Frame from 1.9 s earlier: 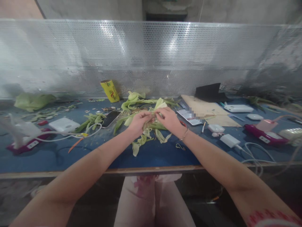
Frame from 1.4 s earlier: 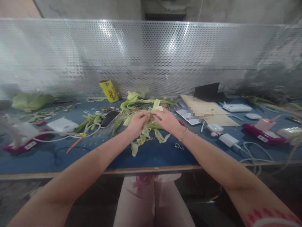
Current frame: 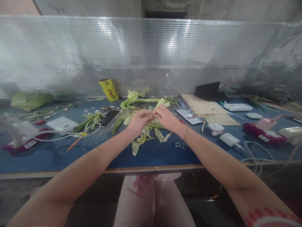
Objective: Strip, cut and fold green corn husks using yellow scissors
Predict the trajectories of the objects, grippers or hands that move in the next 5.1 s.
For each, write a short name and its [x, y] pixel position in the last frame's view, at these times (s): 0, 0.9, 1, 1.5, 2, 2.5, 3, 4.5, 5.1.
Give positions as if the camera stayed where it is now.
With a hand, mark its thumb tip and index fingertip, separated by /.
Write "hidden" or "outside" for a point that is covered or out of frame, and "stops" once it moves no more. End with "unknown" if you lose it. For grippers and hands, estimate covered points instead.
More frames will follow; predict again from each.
pale green corn husk: [159, 105] [158, 106] [155, 111] [153, 113] [152, 115] [150, 119] stops
left hand: [155, 115]/[153, 113] [155, 115]/[152, 114] [153, 115]/[150, 111] [153, 114]/[151, 113] [154, 115]/[149, 116] [148, 122]/[147, 124] [148, 122]/[149, 123] [143, 120]/[145, 121] [148, 121]/[149, 122]
right hand: [155, 115]/[153, 117] [157, 114]/[153, 114] [156, 114]/[152, 114] [155, 115]/[152, 115] [155, 117]/[153, 116] [154, 122]/[153, 124] [154, 124]/[153, 125] [158, 122]/[157, 124] [153, 121]/[154, 122]

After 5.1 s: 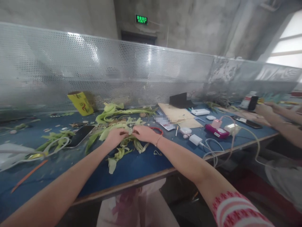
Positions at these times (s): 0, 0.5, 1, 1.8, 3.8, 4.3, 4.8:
left hand: [128, 135]/[129, 135] [123, 136]/[124, 139] [126, 135]/[124, 140] [126, 137]/[123, 143] [127, 134]/[126, 137] [127, 130]/[126, 133] [128, 130]/[127, 132]
right hand: [133, 134]/[134, 134] [130, 135]/[130, 135] [129, 136]/[130, 137] [132, 137]/[132, 138] [228, 167]/[227, 157] unknown

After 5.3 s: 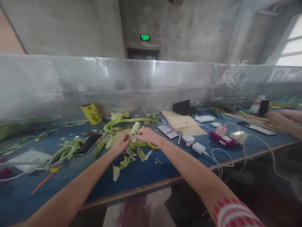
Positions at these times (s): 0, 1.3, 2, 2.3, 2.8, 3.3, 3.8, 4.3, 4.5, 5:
pale green corn husk: [135, 131] [135, 128] [134, 128] [140, 124] [140, 125] [139, 127] [137, 126] [139, 126] stops
left hand: [132, 138]/[129, 138] [133, 138]/[132, 142] [132, 134]/[131, 138] [138, 132]/[134, 130] [139, 131]/[139, 133] [145, 134]/[142, 137] [143, 131]/[139, 135] [143, 134]/[142, 136] stops
right hand: [136, 136]/[141, 141] [131, 135]/[136, 138] [131, 139]/[135, 139] [137, 133]/[138, 134] [138, 131]/[139, 133] [142, 127]/[142, 133] [142, 128]/[144, 134] [142, 129]/[145, 133] [143, 128]/[145, 133] [145, 127]/[145, 131]

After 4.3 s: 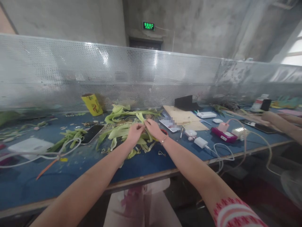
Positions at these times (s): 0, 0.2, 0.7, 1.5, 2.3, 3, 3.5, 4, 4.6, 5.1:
pale green corn husk: [141, 119] [141, 118] [143, 117] [144, 117] [138, 115] [133, 114] [116, 111] [120, 111] [125, 111] [128, 111]
yellow and red scissors: [159, 134] [159, 134] [159, 134] [159, 134] [154, 132] [158, 114] [155, 114] [166, 113] [148, 123] [149, 123]
right hand: [145, 121]/[148, 126] [146, 121]/[148, 126] [147, 120]/[148, 124] [146, 118]/[146, 121] [148, 128]/[150, 128] [159, 120]/[162, 117] [154, 119]/[160, 114] [161, 113]/[164, 116] [149, 127]/[150, 122] [151, 127]/[152, 120]

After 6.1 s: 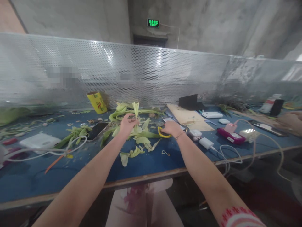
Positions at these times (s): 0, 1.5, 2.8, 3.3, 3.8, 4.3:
pale green corn husk: [136, 111] [148, 115] [146, 123] [146, 124] stops
yellow and red scissors: [163, 131] [169, 134] stops
left hand: [140, 121]/[135, 116] [143, 120]/[144, 122] [145, 122]/[145, 123] [148, 125]/[149, 127] [148, 127]/[149, 126] [147, 128]/[148, 129]
right hand: [161, 130]/[164, 129] [149, 120]/[149, 120] [147, 120]/[148, 119] [146, 122]/[146, 122] stops

